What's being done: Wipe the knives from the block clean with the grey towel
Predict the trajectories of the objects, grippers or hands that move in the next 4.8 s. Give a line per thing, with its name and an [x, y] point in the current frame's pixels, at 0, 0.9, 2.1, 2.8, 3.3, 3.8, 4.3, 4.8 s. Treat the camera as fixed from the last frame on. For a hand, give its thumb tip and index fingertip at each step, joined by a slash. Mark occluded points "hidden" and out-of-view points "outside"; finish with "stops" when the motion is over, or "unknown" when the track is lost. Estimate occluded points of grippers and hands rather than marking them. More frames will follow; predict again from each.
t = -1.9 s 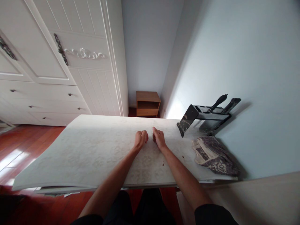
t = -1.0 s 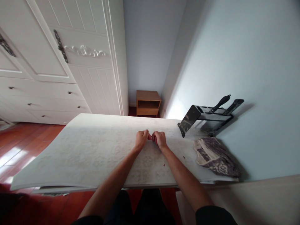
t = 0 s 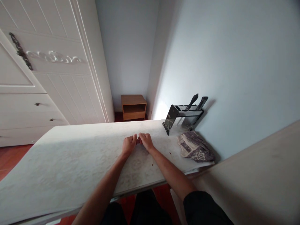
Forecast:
black and clear knife block: [182, 119] [185, 119] [153, 123] [94, 133] [54, 140] [47, 141] [51, 143] [51, 143]
grey patterned towel: [195, 147] [192, 147] [192, 148] [191, 148] [167, 150] [118, 163] [99, 169] [100, 169]
steel cleaver with black handle: [192, 116] [197, 115] [164, 119] [101, 132] [56, 139] [46, 140] stops
left hand: [137, 134]/[139, 143] [178, 128]/[163, 112] [143, 131]/[138, 115] [73, 150]/[76, 132] [16, 159]/[21, 148] [1, 161]/[6, 150] outside outside
right hand: [140, 133]/[140, 143] [193, 138]/[194, 135] [196, 138]/[196, 136] [194, 139]/[195, 137] [170, 139]/[171, 136] [121, 145]/[123, 141] [108, 146]/[114, 143] [118, 145]/[120, 147]

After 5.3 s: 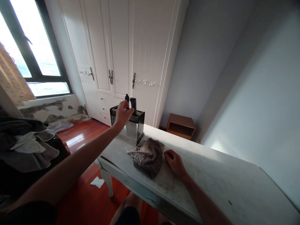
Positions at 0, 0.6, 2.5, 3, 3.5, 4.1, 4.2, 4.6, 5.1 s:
steel cleaver with black handle: [133, 123] [132, 123] hidden hidden [133, 88] [137, 133] [136, 137] [136, 149] [137, 154]
left hand: [133, 110]/[129, 102] [139, 109]/[134, 106] unknown
right hand: [165, 154]/[164, 155] [164, 156]/[162, 156] [164, 155]/[162, 156] [164, 155]/[162, 156] [164, 156]/[161, 157] [164, 153]/[163, 157] [163, 153]/[163, 158] [161, 155]/[161, 158] [162, 159]/[161, 161]

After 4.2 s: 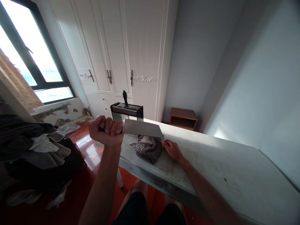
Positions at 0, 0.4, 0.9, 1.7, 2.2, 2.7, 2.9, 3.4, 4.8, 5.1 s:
grey patterned towel: [148, 148] [148, 148] [149, 148] [164, 142] [174, 132] [173, 143] [171, 142] [177, 139] [182, 132] [183, 135]
steel cleaver with black handle: [135, 128] [136, 139] [138, 144] [154, 145] [168, 140] [173, 135] [169, 130] [168, 125] [172, 115] [170, 115]
left hand: [100, 116]/[101, 127] [111, 136]/[111, 144] [116, 144]/[115, 150] [142, 154]/[136, 154] [162, 157]/[156, 161] [170, 149]/[163, 153] [167, 144]/[161, 148] [169, 139]/[164, 144] [172, 132]/[169, 134] [170, 131]/[167, 132]
right hand: [162, 141]/[162, 146] [161, 143]/[161, 147] [162, 147]/[161, 149] [175, 136]/[172, 137] [186, 132]/[180, 131] [180, 134]/[177, 135] [177, 135]/[175, 135] [182, 132]/[179, 132] [194, 133]/[189, 132] [195, 134]/[192, 133]

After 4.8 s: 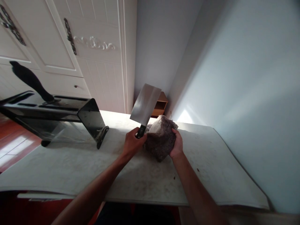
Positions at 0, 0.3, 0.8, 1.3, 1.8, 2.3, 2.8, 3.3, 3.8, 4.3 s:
grey patterned towel: [161, 138] [161, 140] [158, 143] [158, 147] [154, 151] [155, 161] [157, 145] [156, 147] [152, 151] [151, 148]
steel cleaver with black handle: [145, 109] [142, 109] [148, 113] [152, 119] [150, 114] [164, 122] [149, 115] [156, 120] [164, 126] [164, 129]
left hand: [147, 134]/[142, 137] [143, 133]/[140, 135] [150, 137]/[145, 139] [151, 141]/[147, 142] [152, 139]/[148, 138] [159, 151]/[155, 147] [153, 139]/[148, 139] [153, 143]/[150, 135] [150, 150]/[149, 145] [150, 148]/[145, 145]
right hand: [171, 129]/[165, 128] [171, 130]/[168, 128] [163, 132]/[162, 130] [163, 134]/[162, 130] [155, 135]/[155, 133] [155, 140]/[154, 138] [173, 128]/[168, 125] [172, 129]/[167, 127] [154, 140]/[154, 136] [164, 132]/[164, 129]

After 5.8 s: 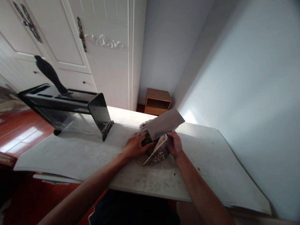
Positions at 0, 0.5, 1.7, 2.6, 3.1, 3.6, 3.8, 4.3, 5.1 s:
grey patterned towel: [154, 148] [153, 149] [163, 141] [164, 139] [161, 140] [158, 145] [157, 146] [157, 148] [152, 147]
steel cleaver with black handle: [162, 127] [164, 128] [158, 130] [156, 126] [152, 121] [156, 122] [157, 122] [158, 120] [164, 120]
left hand: [152, 143]/[146, 144] [153, 144]/[146, 144] [146, 142]/[140, 143] [146, 140]/[140, 143] [144, 138]/[140, 138] [147, 141]/[140, 139] [148, 141]/[142, 139] [151, 139]/[148, 138] [150, 139]/[148, 138]
right hand: [166, 133]/[168, 129] [166, 141]/[163, 133] [180, 126]/[178, 124] [183, 123]/[177, 122] [177, 126]/[176, 127] [167, 135]/[166, 133] [163, 138]/[163, 133] [161, 141]/[160, 132] [158, 140]/[155, 127]

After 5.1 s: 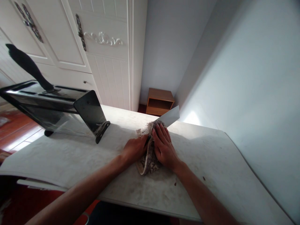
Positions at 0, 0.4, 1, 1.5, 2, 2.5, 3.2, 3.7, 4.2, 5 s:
grey patterned towel: [150, 152] [152, 147] [159, 145] [159, 145] [150, 156] [150, 161] stops
steel cleaver with black handle: [164, 121] [166, 125] [160, 127] [157, 125] [159, 119] [155, 117] [159, 118] [161, 121] [162, 120] [162, 119]
left hand: [148, 142]/[147, 140] [151, 145]/[148, 142] [148, 146]/[146, 143] [148, 142]/[145, 140] [149, 141]/[148, 138] [144, 133]/[143, 145] [148, 149]/[146, 147] [148, 153]/[146, 151] unknown
right hand: [157, 143]/[153, 129] [159, 137]/[167, 121] [171, 132]/[182, 120] [170, 130]/[172, 124] [161, 142]/[155, 136] [159, 149]/[150, 140] [159, 145]/[153, 134] [156, 148]/[151, 140] [162, 145]/[159, 138] [160, 144]/[156, 134]

